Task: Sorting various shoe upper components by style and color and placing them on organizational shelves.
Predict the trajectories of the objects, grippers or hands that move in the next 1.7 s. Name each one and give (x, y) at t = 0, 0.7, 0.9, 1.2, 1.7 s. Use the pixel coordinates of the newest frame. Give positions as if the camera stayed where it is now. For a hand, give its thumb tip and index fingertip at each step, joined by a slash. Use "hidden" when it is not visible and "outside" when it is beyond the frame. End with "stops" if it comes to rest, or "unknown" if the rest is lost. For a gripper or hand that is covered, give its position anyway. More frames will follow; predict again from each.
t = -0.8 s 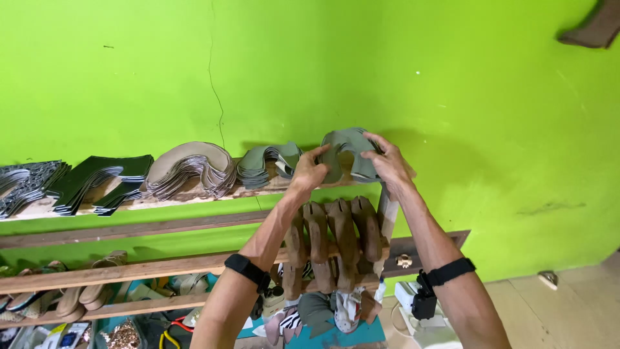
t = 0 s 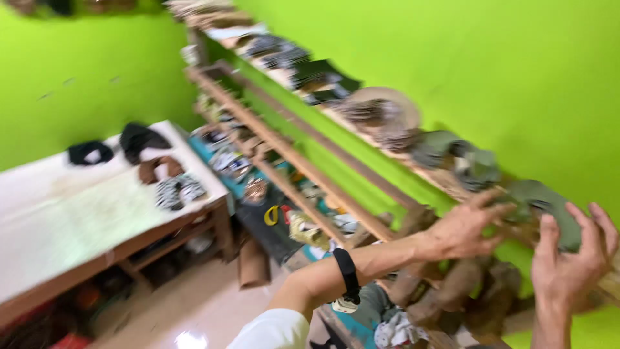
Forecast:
left hand: (496, 237)/(505, 201) (196, 319)/(184, 281) outside/(34, 335) outside outside
right hand: (548, 226)/(568, 220) (207, 283)/(207, 269) (81, 322)/(84, 307) outside outside

